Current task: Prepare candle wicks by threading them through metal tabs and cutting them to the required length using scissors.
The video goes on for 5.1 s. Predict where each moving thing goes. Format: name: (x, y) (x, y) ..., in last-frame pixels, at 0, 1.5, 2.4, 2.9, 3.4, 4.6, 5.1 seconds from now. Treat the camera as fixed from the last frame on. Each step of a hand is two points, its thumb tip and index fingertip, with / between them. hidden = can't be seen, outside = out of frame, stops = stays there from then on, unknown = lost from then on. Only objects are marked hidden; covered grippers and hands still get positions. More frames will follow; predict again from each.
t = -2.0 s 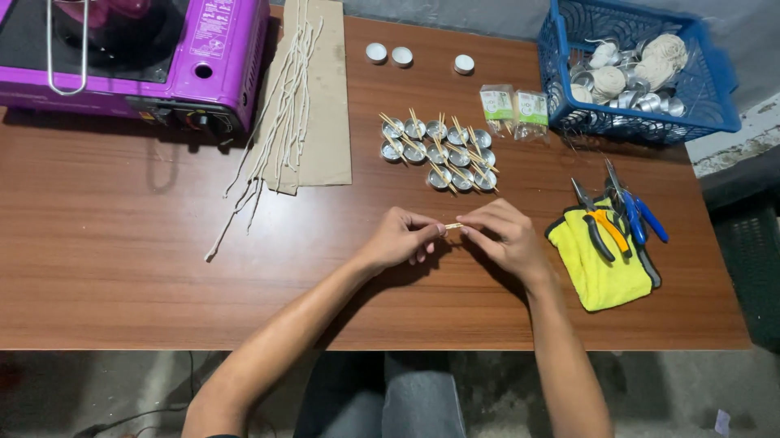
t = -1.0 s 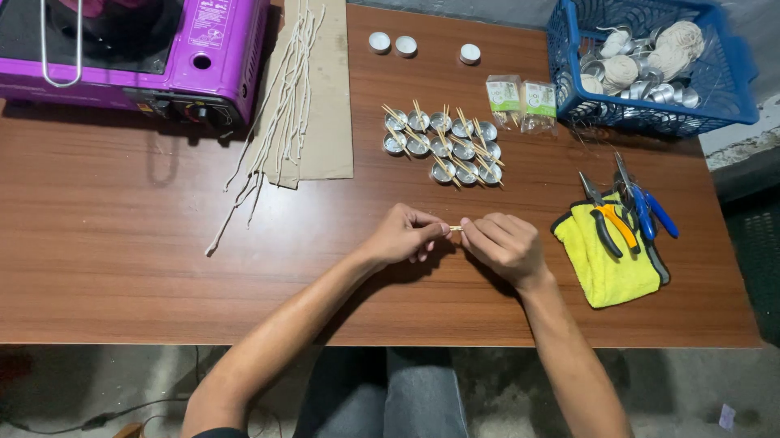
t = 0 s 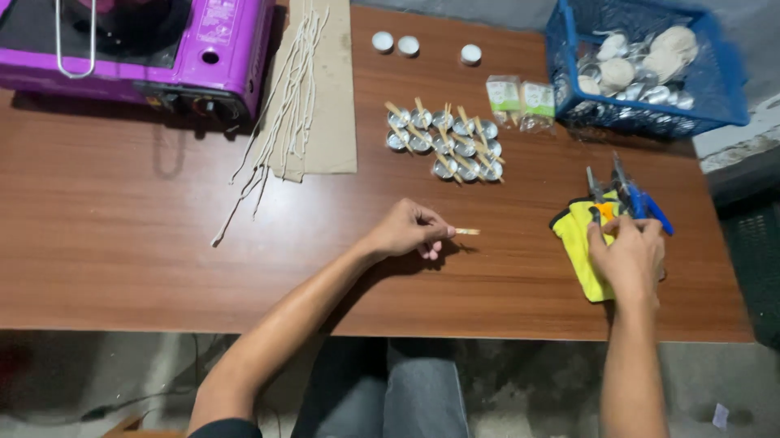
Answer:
orange and black needle-nose pliers: (603, 211) (589, 235) (515, 250) stops
right hand: (596, 225)/(606, 232) (592, 253)/(588, 283) (508, 264)/(526, 265) (504, 262)/(523, 263) (507, 263)/(523, 264) (508, 254)/(522, 235) (507, 254)/(516, 226)

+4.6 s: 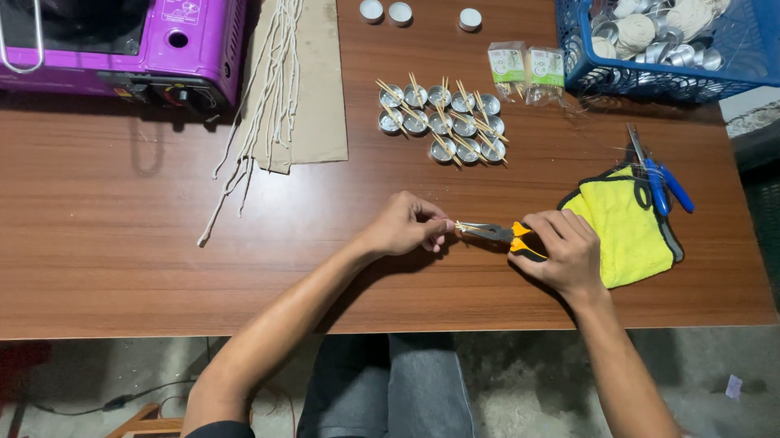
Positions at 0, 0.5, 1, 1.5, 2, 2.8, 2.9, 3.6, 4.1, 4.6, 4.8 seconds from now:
pair of toothpicks bound with wire: (463, 225) (461, 226) (462, 227) (458, 212) (448, 190) (452, 202) (452, 203) stops
orange and black needle-nose pliers: (514, 236) (513, 235) (514, 236) (530, 221) (496, 232) (476, 238) stops
left hand: (452, 226)/(454, 230) (450, 225)/(450, 236) (450, 227)/(452, 235) (446, 212)/(449, 216) (437, 194)/(436, 206) (446, 206)/(441, 219) (445, 206)/(442, 220) (445, 210)/(441, 223) (445, 210)/(442, 221) stops
right hand: (510, 242)/(525, 222) (509, 243)/(517, 214) (516, 245)/(524, 226) (534, 235)/(541, 239) (491, 256)/(472, 239) (476, 257)/(463, 258) (476, 256)/(462, 258) (480, 254)/(467, 262) (479, 264)/(487, 239) (470, 262)/(465, 258) (471, 264)/(467, 256)

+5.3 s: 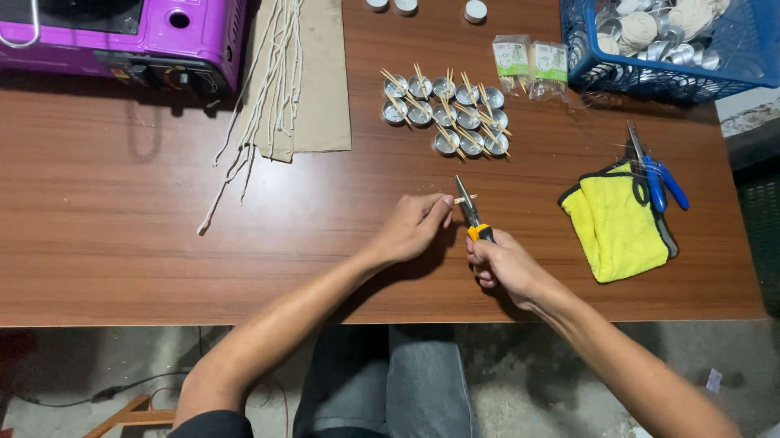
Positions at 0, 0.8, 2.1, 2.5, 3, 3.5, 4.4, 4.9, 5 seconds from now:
orange and black needle-nose pliers: (479, 231) (475, 239) (474, 243) (475, 242) (475, 244) (472, 245) (474, 244) (527, 229) (557, 215)
left hand: (452, 200)/(450, 226) (453, 209)/(441, 233) (449, 206)/(436, 230) (450, 207)/(438, 229) (449, 207)/(438, 229) (452, 208)/(438, 231) (452, 207)/(440, 230) (441, 191)/(431, 222) (439, 190)/(429, 222)
right hand: (472, 260)/(467, 250) (468, 266)/(452, 254) (473, 272)/(448, 261) (463, 264)/(459, 262) (467, 270)/(475, 263) (467, 275)/(440, 269) (465, 270)/(458, 269) (519, 255)/(491, 238) (540, 232)/(531, 214)

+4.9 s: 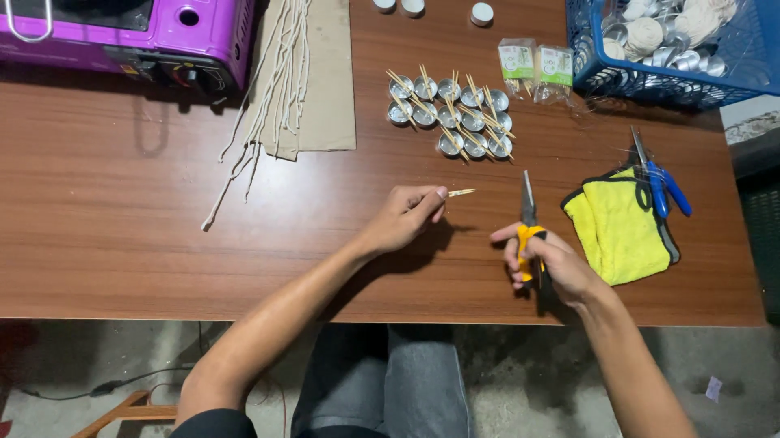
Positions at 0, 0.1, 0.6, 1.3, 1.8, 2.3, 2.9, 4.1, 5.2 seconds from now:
pair of toothpicks bound with wire: (457, 193) (455, 193) (451, 186) (466, 208) (450, 179) (455, 180) (443, 167) (465, 176) (418, 153)
orange and black needle-nose pliers: (530, 231) (561, 218) (610, 212) (616, 218) stops
empty aluminium tealight cup: hidden hidden hidden hidden hidden hidden (600, 69) (462, 185) (425, 159)
left hand: (445, 192)/(435, 223) (443, 190)/(433, 222) (441, 179)/(419, 209) (451, 200)/(442, 227) (430, 181)/(431, 208) (433, 182)/(427, 211) (426, 173)/(426, 200) (412, 152)/(418, 183) (353, 126)/(369, 154)
right hand: (521, 257)/(494, 240) (543, 234)/(534, 217) (589, 211)/(625, 209) (476, 213)/(472, 206) (638, 75)/(637, 66) (626, 29)/(630, 24) (605, 80)/(602, 74) (486, 182)/(484, 179) (416, 172)/(441, 160)

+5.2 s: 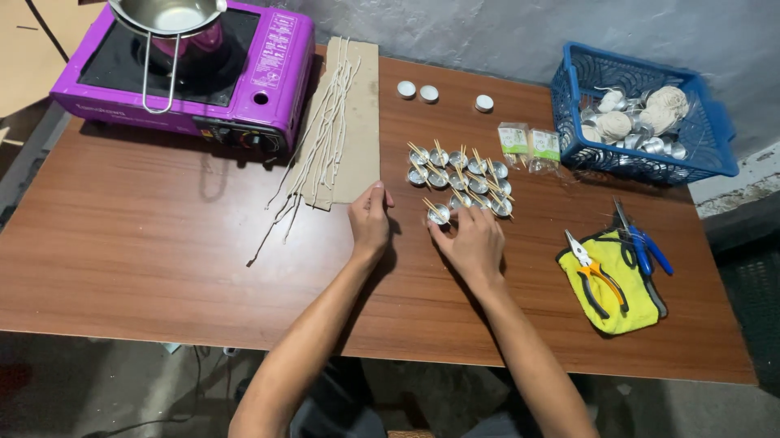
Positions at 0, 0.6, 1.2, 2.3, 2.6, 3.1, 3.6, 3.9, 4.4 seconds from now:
bunch of thin copper wire: (575, 180) (575, 180) (575, 180) (514, 251) (478, 273) (477, 288) (479, 284) (465, 277) (466, 268)
left hand: (383, 185)/(394, 208) (386, 184)/(397, 210) (385, 186)/(395, 209) (492, 263)/(503, 232) (484, 264)/(479, 262) (492, 265)/(498, 263) (494, 281)/(501, 260) (477, 252)/(483, 249) (478, 250)/(483, 248)
right hand: (431, 225)/(452, 217) (435, 220)/(454, 223) (567, 205)/(581, 200) (545, 241)/(538, 239) (556, 235)/(551, 232) (504, 287)/(504, 260) (531, 273)/(527, 268) (557, 279)/(555, 271) (642, 293)/(649, 287)

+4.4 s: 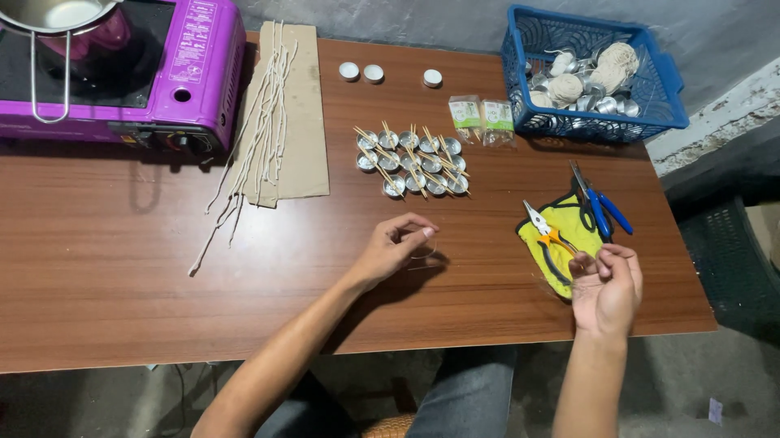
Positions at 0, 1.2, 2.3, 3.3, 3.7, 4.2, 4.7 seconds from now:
bunch of thin copper wire: (424, 253) (443, 271) (450, 262) (472, 281) (455, 268) (463, 272) (460, 286)
left hand: (432, 234)/(438, 231) (444, 253)/(453, 251) (447, 257)/(452, 254) (471, 293)/(478, 264) (449, 255)/(455, 244) (458, 268)/(468, 259) (457, 271)/(463, 265)
right hand: (601, 258)/(607, 252) (465, 280)/(457, 273) (579, 246)/(581, 255) (497, 260)/(495, 247) (522, 255)/(521, 237) (554, 257)/(533, 256) outside/(768, 333)

